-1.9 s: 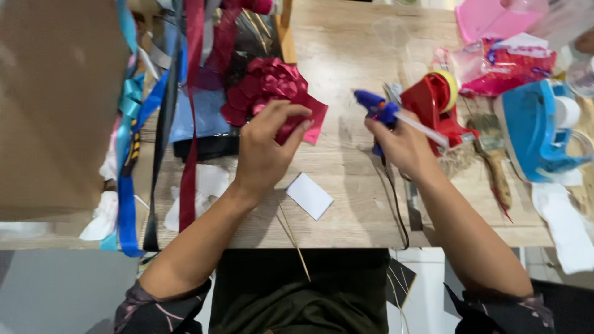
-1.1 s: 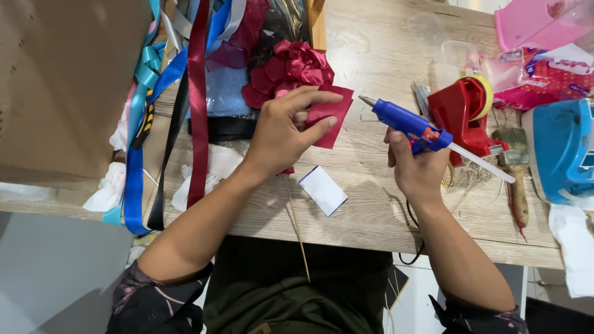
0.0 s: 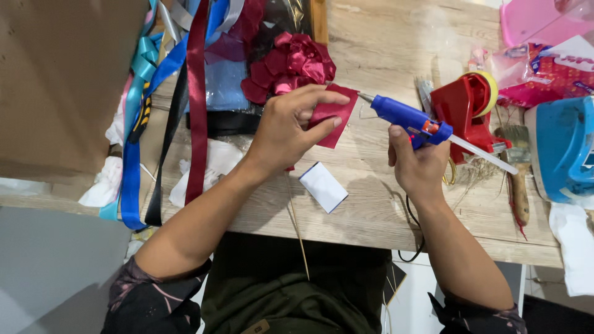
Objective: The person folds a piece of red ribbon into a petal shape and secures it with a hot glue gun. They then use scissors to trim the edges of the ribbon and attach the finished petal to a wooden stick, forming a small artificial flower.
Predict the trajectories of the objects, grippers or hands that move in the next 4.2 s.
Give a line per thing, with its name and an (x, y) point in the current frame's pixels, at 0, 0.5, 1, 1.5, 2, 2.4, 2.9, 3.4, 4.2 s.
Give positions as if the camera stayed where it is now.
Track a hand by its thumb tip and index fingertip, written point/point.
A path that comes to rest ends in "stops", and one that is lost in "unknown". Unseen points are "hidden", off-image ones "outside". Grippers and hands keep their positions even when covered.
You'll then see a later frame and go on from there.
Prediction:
blue hot glue gun: (408, 118) (413, 121) (418, 122) (410, 124) (397, 126) (398, 125) (396, 123) (398, 110) (407, 105)
red ribbon petal piece: (334, 114) (328, 94) (332, 96) (324, 85) (320, 82) (321, 81) (321, 80) (322, 81) (347, 113)
left hand: (338, 121)/(345, 101) (327, 111)/(334, 78) (331, 111)/(335, 83) (327, 108)/(330, 74) (323, 104)/(324, 68) (322, 102)/(323, 68) (323, 102)/(323, 68) (322, 98)/(324, 67) (343, 123)/(351, 101)
right hand: (391, 123)/(389, 161) (399, 125)/(387, 146) (407, 126)/(391, 141) (393, 127)/(382, 145) (384, 132)/(381, 153) (384, 132)/(385, 166) (381, 129)/(382, 158) (385, 123)/(399, 129) (379, 119)/(383, 114)

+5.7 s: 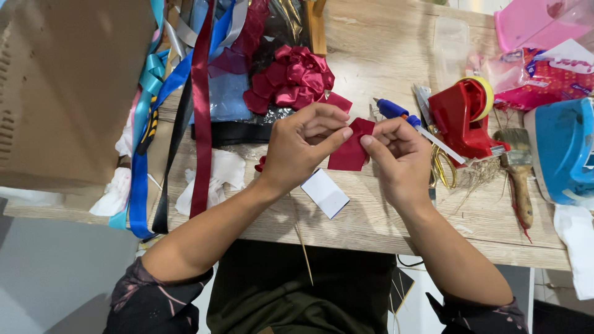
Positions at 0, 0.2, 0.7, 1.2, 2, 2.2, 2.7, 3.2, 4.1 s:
red ribbon petal piece: (352, 147) (350, 148) (354, 153) (351, 154) (348, 155) (343, 155) (348, 153) (351, 143) (363, 110)
left hand: (351, 133)/(348, 116) (351, 135)/(347, 117) (351, 137)/(355, 130) (352, 137)/(354, 120) (348, 139)/(349, 115) (347, 138)/(349, 115) (352, 147)/(353, 107) (352, 153)/(349, 104) (369, 158)/(362, 122)
right hand: (367, 139)/(373, 137) (363, 140)/(370, 133) (365, 135)/(372, 133) (358, 135)/(364, 129) (361, 139)/(354, 135) (370, 143)/(351, 138) (358, 137)/(357, 136) (365, 132)/(365, 134) (384, 128)/(388, 123)

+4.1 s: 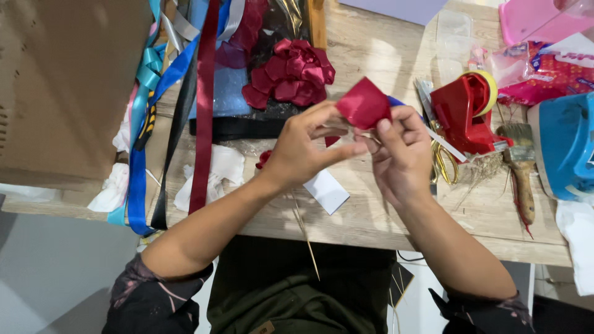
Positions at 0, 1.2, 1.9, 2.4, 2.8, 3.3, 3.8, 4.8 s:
red ribbon petal piece: (364, 105) (358, 126) (366, 126) (355, 140) (359, 140) (351, 136) (352, 139) (357, 144)
left hand: (369, 153)/(362, 117) (344, 121)/(338, 115) (356, 130)/(347, 107) (351, 133)/(347, 125) (350, 133)/(348, 125) (353, 128)/(343, 114) (352, 129)/(341, 114) (355, 133)/(353, 121)
right hand: (385, 123)/(389, 118) (364, 126)/(370, 124) (377, 126)/(383, 126) (367, 129)/(372, 127) (370, 126)/(379, 123) (362, 131)/(363, 123) (361, 126)/(366, 123) (362, 126)/(368, 124)

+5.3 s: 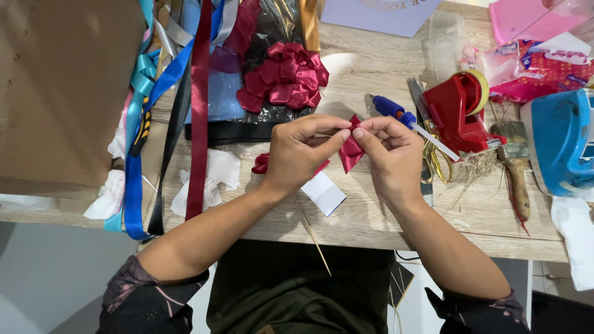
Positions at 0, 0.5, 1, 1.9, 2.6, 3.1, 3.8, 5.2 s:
red ribbon petal piece: (351, 146) (351, 145) (350, 147) (351, 142) (351, 134) (346, 124) (361, 154) (281, 95)
gold-handled scissors: (432, 146) (432, 146) (432, 146) (432, 146) (432, 146) (432, 146) (430, 138) (357, 145)
left hand: (346, 132)/(347, 122) (344, 129)/(345, 122) (346, 133)/(332, 113) (345, 140)/(333, 119) (347, 137)/(336, 120) (349, 137)/(338, 120) (362, 169)/(367, 150) (291, 109)/(291, 86)
right hand: (353, 129)/(359, 124) (363, 131)/(361, 123) (359, 132)/(359, 121) (362, 130)/(357, 125) (384, 118)/(365, 115) (357, 136)/(356, 130) (425, 172)/(445, 171) (360, 188)/(391, 184)

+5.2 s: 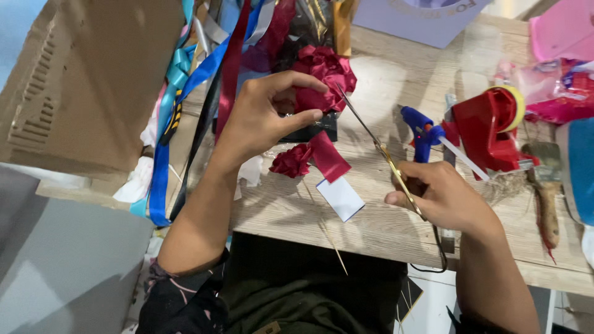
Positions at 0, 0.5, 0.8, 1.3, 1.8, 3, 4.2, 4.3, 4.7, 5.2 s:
red ribbon petal piece: (316, 99) (318, 107) (315, 110) (319, 110) (323, 116) (322, 121) stops
left hand: (324, 114)/(326, 91) (333, 122)/(334, 102) (331, 119)/(323, 118) (332, 121)/(334, 105) (332, 129)/(338, 109) (333, 136)/(339, 117) stops
right hand: (384, 198)/(416, 197) (392, 203)/(409, 203) (391, 202)/(401, 198) (393, 203)/(407, 204) (391, 205)/(420, 206) (394, 205)/(438, 201) stops

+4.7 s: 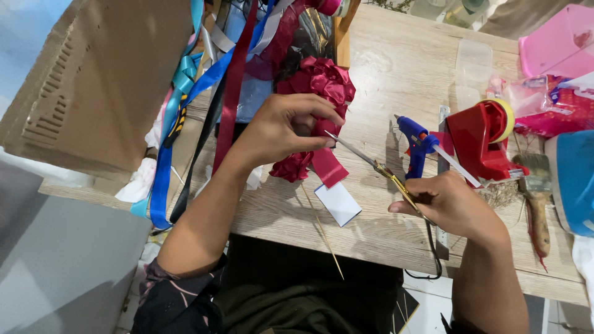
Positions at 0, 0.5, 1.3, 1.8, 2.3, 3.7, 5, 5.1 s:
red ribbon petal piece: (326, 129) (325, 129) (327, 131) (326, 131) (332, 118) (309, 82) (358, 137) (353, 139)
gold-handled scissors: (382, 169) (382, 169) (382, 171) (382, 171) (408, 193) (375, 193) stops
red ribbon flower on wooden stick: (292, 167) (292, 167) (292, 167) (292, 167) (292, 167) (323, 137) (365, 155) (363, 154)
left hand: (335, 143)/(341, 127) (334, 143)/(341, 127) (336, 147)/(342, 130) (336, 146)/(342, 128) (338, 121)/(347, 108) (321, 98)/(304, 38) (364, 147)/(368, 129) (363, 147)/(367, 125)
right hand: (391, 210)/(433, 206) (391, 210)/(435, 204) (393, 212)/(435, 207) (391, 213)/(434, 209) (399, 234)/(433, 251) (371, 127)/(361, 127) (394, 125)/(381, 120) (393, 125)/(381, 119)

